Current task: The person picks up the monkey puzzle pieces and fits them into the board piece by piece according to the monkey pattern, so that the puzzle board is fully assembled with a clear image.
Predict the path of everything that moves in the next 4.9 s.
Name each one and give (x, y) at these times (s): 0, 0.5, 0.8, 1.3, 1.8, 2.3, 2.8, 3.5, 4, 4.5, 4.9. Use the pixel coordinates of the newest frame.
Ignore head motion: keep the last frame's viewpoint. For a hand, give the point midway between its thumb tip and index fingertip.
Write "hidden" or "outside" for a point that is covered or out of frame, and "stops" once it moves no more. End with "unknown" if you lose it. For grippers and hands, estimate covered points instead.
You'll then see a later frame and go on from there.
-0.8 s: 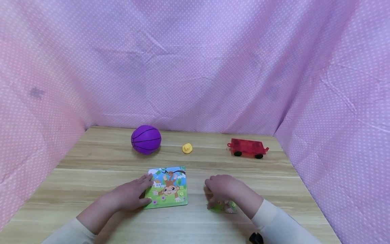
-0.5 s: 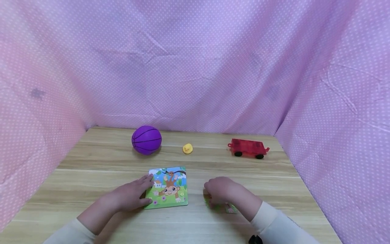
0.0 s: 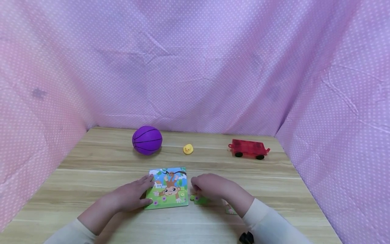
green puzzle piece with pink flower: (200, 199) (181, 193) (170, 197) (169, 200) stops
green corner puzzle piece with monkey arm: (230, 209) (230, 209) (230, 209) (230, 209) (230, 209) (230, 209) (230, 209) (228, 202) (217, 201) (205, 200) (196, 201)
right hand: (195, 196) (175, 193) (164, 195) (164, 199) (162, 210) (167, 205) (209, 192) (225, 199) (213, 197) (203, 197) (192, 197)

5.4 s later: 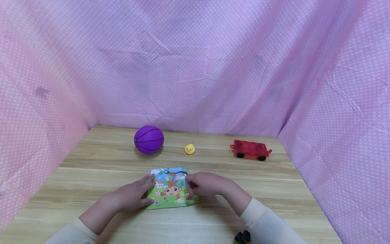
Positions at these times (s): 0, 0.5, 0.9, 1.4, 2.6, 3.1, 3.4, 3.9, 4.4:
green corner puzzle piece with monkey arm: (191, 199) (182, 199) stops
right hand: (188, 194) (179, 191) (176, 193) (178, 208) (180, 208) (178, 209) (173, 213) (175, 212) (178, 200)

